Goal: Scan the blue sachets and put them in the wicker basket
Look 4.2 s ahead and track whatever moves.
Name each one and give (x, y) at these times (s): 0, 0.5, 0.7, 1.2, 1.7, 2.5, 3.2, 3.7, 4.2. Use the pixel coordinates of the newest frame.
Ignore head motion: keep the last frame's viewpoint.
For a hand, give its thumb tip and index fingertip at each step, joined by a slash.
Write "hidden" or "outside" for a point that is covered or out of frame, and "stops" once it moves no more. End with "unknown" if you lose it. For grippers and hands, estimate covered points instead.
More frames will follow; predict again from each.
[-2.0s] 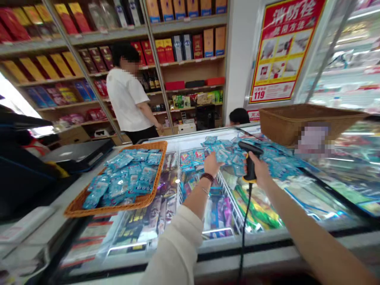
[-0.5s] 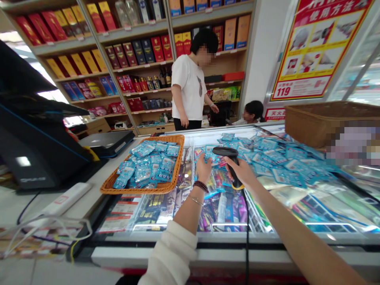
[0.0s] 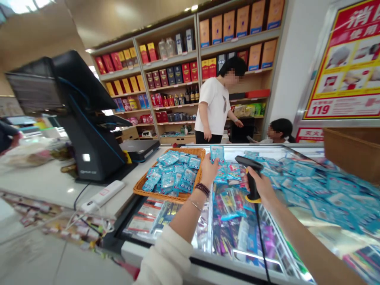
black handheld barcode scanner: (251, 173) (220, 163) (244, 166) (373, 196) (315, 183) (262, 183) (253, 184) stops
blue sachet: (217, 154) (174, 160) hidden hidden hidden hidden hidden hidden hidden
blue sachet: hidden hidden hidden hidden (272, 180) (244, 173) (224, 167) stops
left hand: (218, 159)/(217, 156) (179, 162)/(173, 153) (205, 169)/(206, 159) (344, 223)/(335, 190) (276, 191)/(272, 175) unknown
right hand: (246, 167)/(246, 174) (215, 157)/(215, 162) (239, 159)/(237, 164) (367, 182)/(359, 188) (309, 174)/(304, 180) (257, 175)/(257, 182) (247, 181)/(254, 195) stops

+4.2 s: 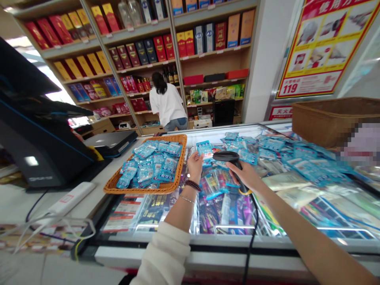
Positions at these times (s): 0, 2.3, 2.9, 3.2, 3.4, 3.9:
black handheld barcode scanner: (231, 164) (233, 161) (202, 147) (204, 145) (239, 141) (249, 155)
blue sachet: (205, 150) (202, 149) (157, 147) (154, 150) hidden hidden
left hand: (204, 154)/(199, 152) (202, 150)/(198, 149) (164, 147)/(161, 146) (160, 151)/(148, 144) (207, 150)/(206, 144) (221, 155)/(215, 151)
right hand: (225, 162)/(232, 173) (227, 158)/(232, 167) (195, 141)/(199, 148) (197, 137)/(199, 144) (233, 134)/(233, 140) (244, 148)/(244, 154)

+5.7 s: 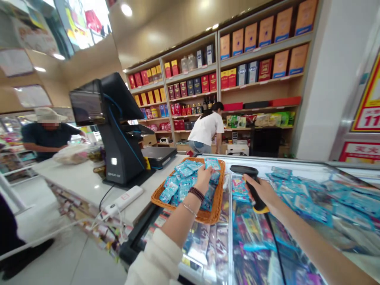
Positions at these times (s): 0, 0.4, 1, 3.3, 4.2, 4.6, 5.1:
black handheld barcode scanner: (249, 182) (246, 183) (329, 209) (298, 212) (251, 184) (318, 205) (320, 208)
blue sachet: (212, 165) (201, 172) hidden hidden hidden hidden hidden
blue sachet: hidden hidden (265, 192) hidden (190, 168) hidden hidden
left hand: (215, 165)/(211, 167) (207, 172)/(199, 163) (268, 195)/(262, 186) unknown
right hand: (242, 175)/(247, 185) (239, 175)/(243, 184) (320, 194)/(315, 202) (289, 203)/(294, 218) (245, 176)/(247, 185) (308, 193)/(305, 200) (311, 195)/(308, 203)

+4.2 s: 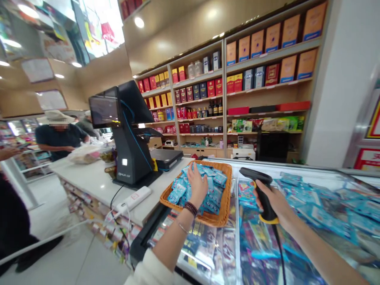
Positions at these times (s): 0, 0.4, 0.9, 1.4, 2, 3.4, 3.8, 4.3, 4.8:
black handheld barcode scanner: (260, 188) (331, 213) (334, 216) (319, 217) (309, 219) (254, 187) (288, 199) (379, 225) (339, 225)
blue sachet: hidden hidden (259, 189) (267, 196) (267, 196) (214, 173) hidden hidden hidden
blue sachet: hidden hidden hidden hidden hidden hidden hidden (297, 203) (289, 198)
left hand: (205, 176)/(199, 163) (259, 191)/(255, 180) (259, 188)/(251, 179) (272, 205)/(261, 187) (272, 202)/(271, 200) (216, 173)/(208, 163) (225, 181)/(226, 170) (302, 210)/(293, 201) (291, 203)/(287, 205)
right hand: (254, 180)/(256, 190) (320, 200)/(317, 207) (324, 202)/(321, 210) (310, 206)/(312, 216) (300, 210)/(309, 229) (249, 179)/(252, 190) (280, 189)/(279, 198) (370, 210)/(363, 219) (326, 209)/(325, 219)

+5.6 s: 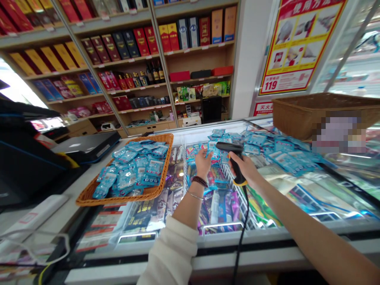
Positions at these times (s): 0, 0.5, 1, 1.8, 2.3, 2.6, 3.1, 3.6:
black handheld barcode scanner: (233, 158) (233, 157) (205, 150) (234, 150) (252, 150) (241, 155) stops
blue sachet: hidden hidden hidden hidden (227, 153) (215, 156) hidden hidden
right hand: (227, 151)/(230, 160) (227, 152)/(229, 158) (199, 143)/(203, 151) unknown

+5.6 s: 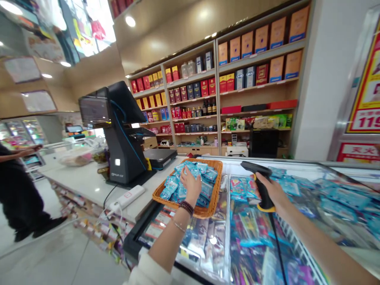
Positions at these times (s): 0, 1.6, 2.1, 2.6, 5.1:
black handheld barcode scanner: (259, 180) (297, 204) (301, 202) (282, 190) (280, 206)
blue sachet: hidden (255, 181) (259, 182) (213, 167) hidden
left hand: (198, 176)/(191, 167) (253, 184)/(255, 183) (256, 183)/(256, 183) (213, 170)/(213, 170) (237, 180)/(234, 183)
right hand: (254, 172)/(253, 178) (287, 199)/(299, 215) (291, 195)/(298, 207) (272, 181)/(275, 190) (275, 207)/(286, 221)

